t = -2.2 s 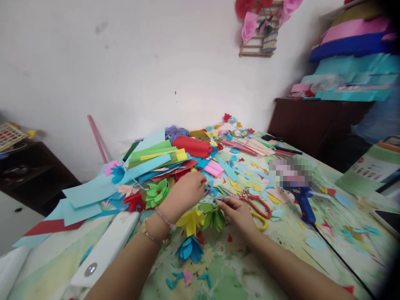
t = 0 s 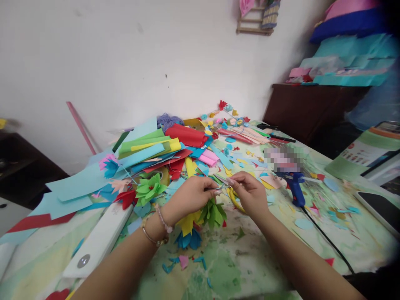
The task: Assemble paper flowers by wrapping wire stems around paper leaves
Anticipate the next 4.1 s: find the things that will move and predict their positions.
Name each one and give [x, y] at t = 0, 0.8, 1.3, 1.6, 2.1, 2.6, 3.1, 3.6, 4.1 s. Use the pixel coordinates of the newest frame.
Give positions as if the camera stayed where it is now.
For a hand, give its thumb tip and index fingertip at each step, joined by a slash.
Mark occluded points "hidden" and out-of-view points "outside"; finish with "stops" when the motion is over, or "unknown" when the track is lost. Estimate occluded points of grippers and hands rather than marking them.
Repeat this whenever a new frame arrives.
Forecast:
string of colorful paper flowers: [189, 220] [191, 222] [193, 230] [194, 230] [193, 227] [190, 219] [188, 218] [188, 216] [193, 220]
left hand: [220, 193]/[217, 199] [220, 193]/[218, 202] [221, 209]/[228, 216] [219, 208]/[226, 212] [219, 202]/[213, 209] [222, 197]/[225, 195] [218, 182]/[216, 189] [223, 195]/[221, 201] [228, 196]/[230, 196]
right hand: [229, 180]/[228, 183] [230, 180]/[229, 182] [220, 192]/[221, 197] [219, 194]/[219, 196] [217, 201]/[213, 203] [231, 176]/[225, 181] [222, 188]/[226, 200] [222, 185]/[232, 199] [226, 183]/[231, 196]

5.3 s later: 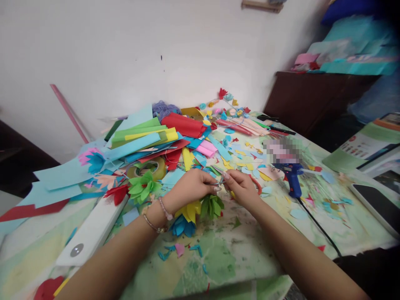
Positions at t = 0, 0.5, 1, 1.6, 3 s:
string of colorful paper flowers: [189, 210] [189, 210] [190, 207] [186, 209] [179, 207]
left hand: [218, 189]/[215, 194] [213, 181]/[211, 189] [210, 181]/[215, 185] [210, 188]/[214, 194] [205, 185]/[210, 187]
right hand: [224, 174]/[227, 188] [215, 181]/[225, 197] [216, 188]/[214, 188] [223, 187]/[220, 188] [242, 193]/[241, 183]

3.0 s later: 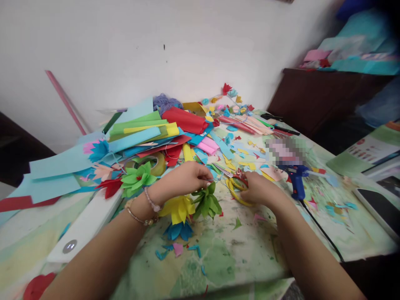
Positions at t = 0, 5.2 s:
string of colorful paper flowers: [179, 206] [188, 165]
scissors with red and yellow handles: [237, 186] [238, 209]
right hand: [243, 193]/[243, 183] [226, 216]/[232, 215]

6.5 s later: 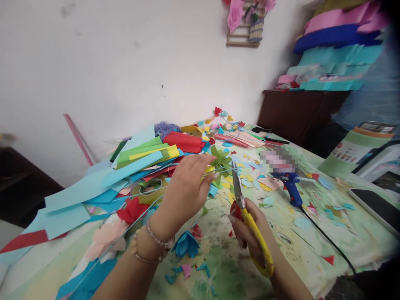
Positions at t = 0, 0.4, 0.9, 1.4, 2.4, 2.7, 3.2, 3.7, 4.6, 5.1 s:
string of colorful paper flowers: [194, 177] [193, 189] [195, 198] [190, 202] [191, 213] [192, 212] [196, 213] [196, 216] [188, 255] [181, 259]
scissors with red and yellow handles: [245, 215] [237, 226] [241, 231] [240, 234] [241, 212] stops
left hand: [213, 175]/[216, 164] [217, 180]/[225, 176] [210, 179]/[218, 183] [206, 175]/[212, 177] [208, 179]/[211, 184] [208, 181]/[214, 186] [206, 184]/[219, 178] [205, 185]/[214, 176] [225, 202]/[221, 226] [231, 214]/[221, 236]
right hand: [226, 218]/[237, 218] [220, 231]/[233, 231] [226, 239]/[230, 243] [233, 240]/[231, 249] [232, 182]/[227, 168] [225, 178]/[225, 184] [226, 181]/[226, 189] [224, 185]/[226, 196] [227, 199]/[229, 201] [222, 202]/[225, 197]

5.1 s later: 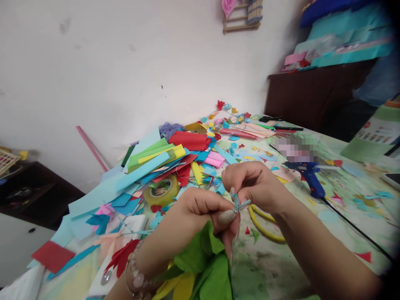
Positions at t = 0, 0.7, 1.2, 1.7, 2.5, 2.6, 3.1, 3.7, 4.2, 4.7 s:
string of colorful paper flowers: [194, 267] [208, 250] [195, 268] [193, 272] [197, 250] [198, 250] [204, 248] [204, 262] [207, 257] [207, 257]
left hand: [245, 214]/[235, 240] [218, 191]/[224, 212] [245, 206]/[234, 233] [251, 213]/[236, 243] [236, 190]/[226, 209] [235, 191]/[228, 209] [231, 192]/[225, 215] [240, 203]/[235, 222] [234, 197]/[233, 221] [239, 196]/[238, 207]
right hand: [233, 201]/[236, 195] [230, 189]/[240, 197] [235, 193]/[236, 194] [224, 199]/[227, 196] [232, 188]/[239, 191] [234, 191]/[242, 196] [239, 211]/[253, 220] [238, 193]/[238, 199] [242, 189]/[245, 194] [237, 202]/[231, 196]

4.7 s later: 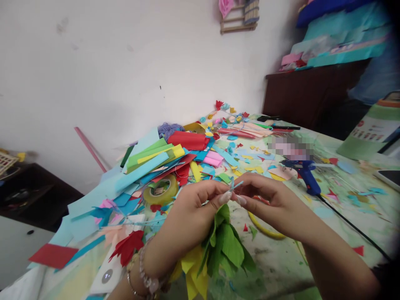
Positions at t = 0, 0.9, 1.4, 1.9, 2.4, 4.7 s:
string of colorful paper flowers: [205, 252] [185, 260] [191, 261] [209, 244] [174, 180] [184, 192]
scissors with red and yellow handles: [258, 215] [258, 215] [258, 215] [258, 215] [255, 206] hidden
left hand: [236, 193]/[235, 204] [244, 217]/[231, 240] [242, 209]/[235, 230] [233, 202]/[234, 213] [230, 198]/[232, 189] [234, 206]/[239, 201]
right hand: [234, 199]/[229, 193] [240, 210]/[237, 209] [239, 204]/[238, 206] [254, 203]/[250, 190] [259, 214]/[259, 216] unknown

